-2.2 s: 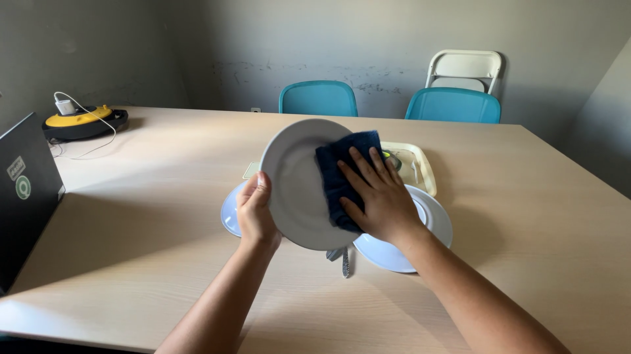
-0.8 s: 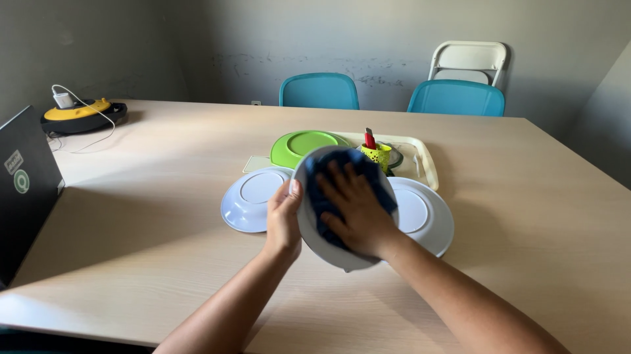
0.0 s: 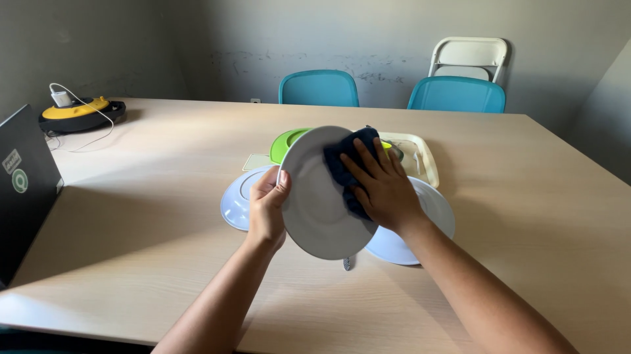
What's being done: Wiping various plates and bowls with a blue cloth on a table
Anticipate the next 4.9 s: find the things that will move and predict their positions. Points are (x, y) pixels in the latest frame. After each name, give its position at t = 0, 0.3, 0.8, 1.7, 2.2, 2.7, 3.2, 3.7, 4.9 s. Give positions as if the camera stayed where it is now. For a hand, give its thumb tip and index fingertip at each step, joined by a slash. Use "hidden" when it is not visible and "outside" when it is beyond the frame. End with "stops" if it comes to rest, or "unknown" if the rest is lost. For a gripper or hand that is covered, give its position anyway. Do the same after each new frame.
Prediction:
pale blue plate: (328, 193) (343, 204) (308, 175) (345, 202) (319, 182) (336, 183) (335, 197) (353, 213) (355, 207)
blue cloth: (353, 167) (342, 195) (347, 169) (364, 191) (326, 202) (339, 218) (343, 206) (355, 169) (335, 187)
left hand: (290, 171)/(302, 177) (297, 176)/(310, 186) (260, 164)/(275, 160) (300, 178)/(315, 186) (269, 160)/(284, 162) (287, 162)/(299, 161) (289, 164)/(301, 169) (310, 178)/(323, 187) (301, 184)/(312, 190)
right hand: (355, 187)/(341, 158) (322, 223)/(303, 196) (350, 190)/(336, 162) (337, 188)/(337, 158) (310, 247)/(303, 210) (347, 203)/(340, 184) (352, 197)/(347, 177) (340, 190)/(347, 150) (320, 224)/(305, 192)

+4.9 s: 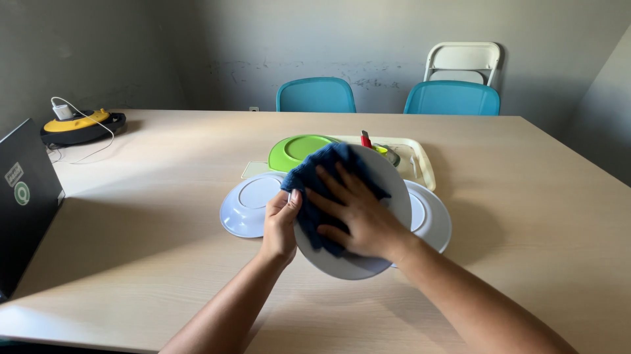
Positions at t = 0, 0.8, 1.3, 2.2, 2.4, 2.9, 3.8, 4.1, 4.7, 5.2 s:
pale blue plate: (351, 211) (305, 178) (341, 209) (305, 179) (334, 202) (338, 206) (340, 198) (349, 209) (331, 185) (317, 175)
blue cloth: (330, 192) (325, 207) (340, 199) (345, 182) (352, 178) (330, 206) (331, 219) (361, 176) (325, 217) (346, 195)
left hand: (297, 190)/(309, 195) (252, 170)/(266, 165) (299, 191)/(312, 194) (251, 168)/(268, 165) (292, 179)/(306, 179) (284, 182)/(298, 188) (285, 185)/(300, 184) (302, 188)/(312, 195) (271, 190)/(285, 183) (247, 166)/(254, 156)
right hand: (317, 228)/(301, 197) (320, 228)/(310, 210) (342, 196)/(336, 181) (344, 194)/(331, 172) (358, 181)/(346, 157) (322, 214)/(302, 194) (316, 221)/(300, 204) (356, 171)/(346, 151) (305, 232)/(285, 212) (356, 203)/(340, 197)

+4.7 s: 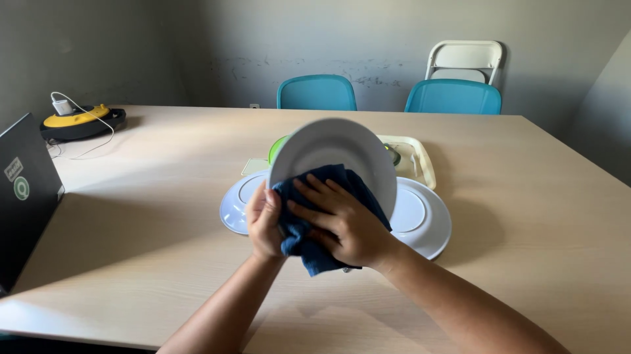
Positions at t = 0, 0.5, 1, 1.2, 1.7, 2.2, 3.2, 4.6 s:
pale blue plate: (332, 182) (319, 171) (348, 180) (350, 183) (313, 135) (337, 182) (326, 165) (439, 176)
blue cloth: (325, 214) (347, 192) (388, 153) (369, 153) (328, 190) (368, 168) (385, 169) (469, 200)
left hand: (272, 187)/(285, 180) (248, 163)/(255, 152) (297, 183)/(307, 185) (307, 187)/(317, 192) (256, 176)/(262, 168) (286, 188)/(295, 181) (262, 174)/(274, 170) (290, 190)/(287, 181)
right hand: (306, 229)/(286, 208) (357, 201)/(341, 194) (401, 146)/(401, 131) (377, 162)/(384, 121) (331, 209)/(303, 204) (352, 181)/(355, 139) (391, 136)/(386, 140) (482, 184)/(486, 194)

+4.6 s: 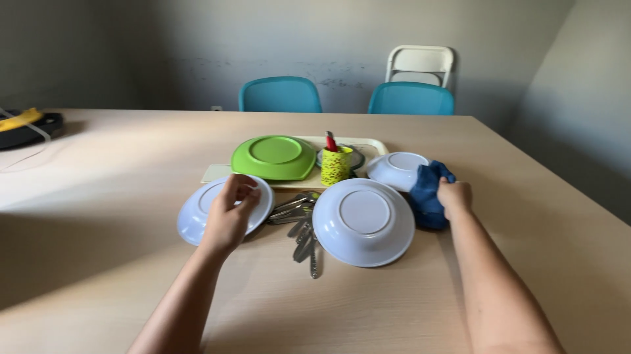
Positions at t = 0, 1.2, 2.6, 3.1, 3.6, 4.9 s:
blue cloth: (432, 195) (445, 132) (336, 197) (300, 234) (341, 197) (327, 210)
pale blue plate: (225, 208) (214, 154) (306, 195) (306, 183) (324, 203) (330, 219)
left hand: (259, 193)/(255, 185) (193, 190)/(194, 154) (256, 177)/(269, 177) (240, 191)/(251, 184) (289, 204)/(292, 182) (280, 191)/(295, 199)
right hand: (443, 179)/(446, 188) (477, 120)/(470, 125) (331, 205)/(332, 170) (287, 253)/(278, 209) (325, 204)/(329, 167) (299, 226)/(305, 181)

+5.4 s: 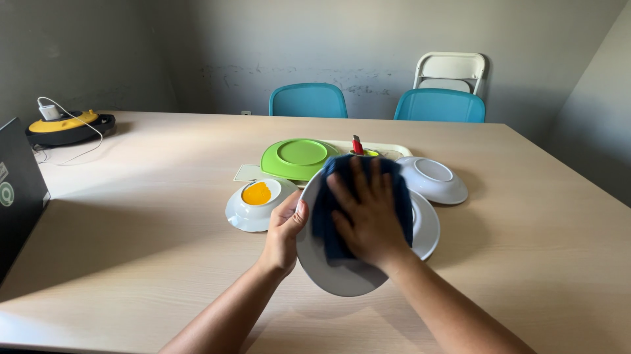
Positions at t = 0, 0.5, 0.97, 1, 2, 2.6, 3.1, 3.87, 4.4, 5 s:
blue cloth: (360, 206) (344, 210) (382, 197) (382, 197) (360, 217) (337, 223) (340, 223) (350, 225) (363, 204) (333, 218)
pale blue plate: (351, 227) (302, 178) (336, 207) (337, 205) (328, 205) (325, 200) (314, 169) (358, 206) (341, 221) (315, 182)
left hand: (304, 200)/(319, 203) (236, 174)/(257, 168) (293, 195)/(303, 184) (294, 197)/(303, 186) (276, 191)/(277, 179) (304, 196)/(282, 167) (261, 180)/(263, 170) (311, 209)/(316, 215) (297, 200)/(312, 214) (246, 170)/(267, 181)
right hand: (335, 213)/(330, 176) (326, 245)/(315, 209) (376, 187)/(402, 144) (378, 185)/(408, 143) (375, 218)/(348, 212) (327, 234)/(302, 226) (341, 236)/(317, 223) (315, 244)/(307, 216) (368, 191)/(362, 163) (312, 258)/(298, 247)

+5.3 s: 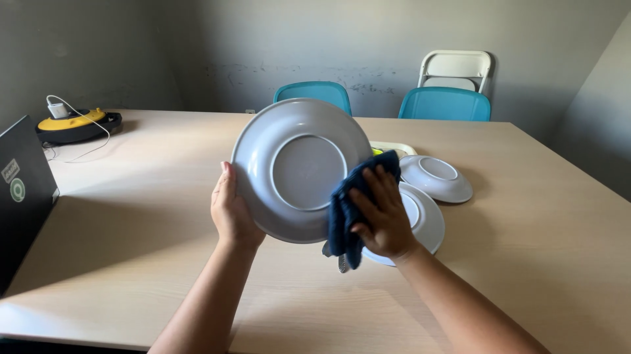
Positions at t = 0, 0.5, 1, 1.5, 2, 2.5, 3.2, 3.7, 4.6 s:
blue cloth: (358, 205) (368, 203) (357, 215) (374, 200) (396, 196) (373, 222) (323, 238) (337, 215) (344, 206)
pale blue plate: (303, 170) (330, 203) (341, 219) (335, 202) (344, 185) (328, 190) (314, 187) (350, 225) (307, 185)
left hand: (224, 166)/(244, 171) (277, 177)/(292, 189) (309, 199)/(319, 216) (276, 187)/(292, 196) (285, 171)/(286, 175) (271, 195)/(274, 167) (260, 191)/(267, 172) (304, 206)/(319, 168) (257, 194)/(269, 163)
right hand: (354, 231)/(350, 190) (372, 202)/(376, 159) (327, 245)/(323, 203) (381, 191)/(392, 151) (405, 183)/(412, 183) (373, 231)/(355, 206) (317, 274)/(303, 230) (323, 231)/(334, 194) (339, 225)/(330, 189)

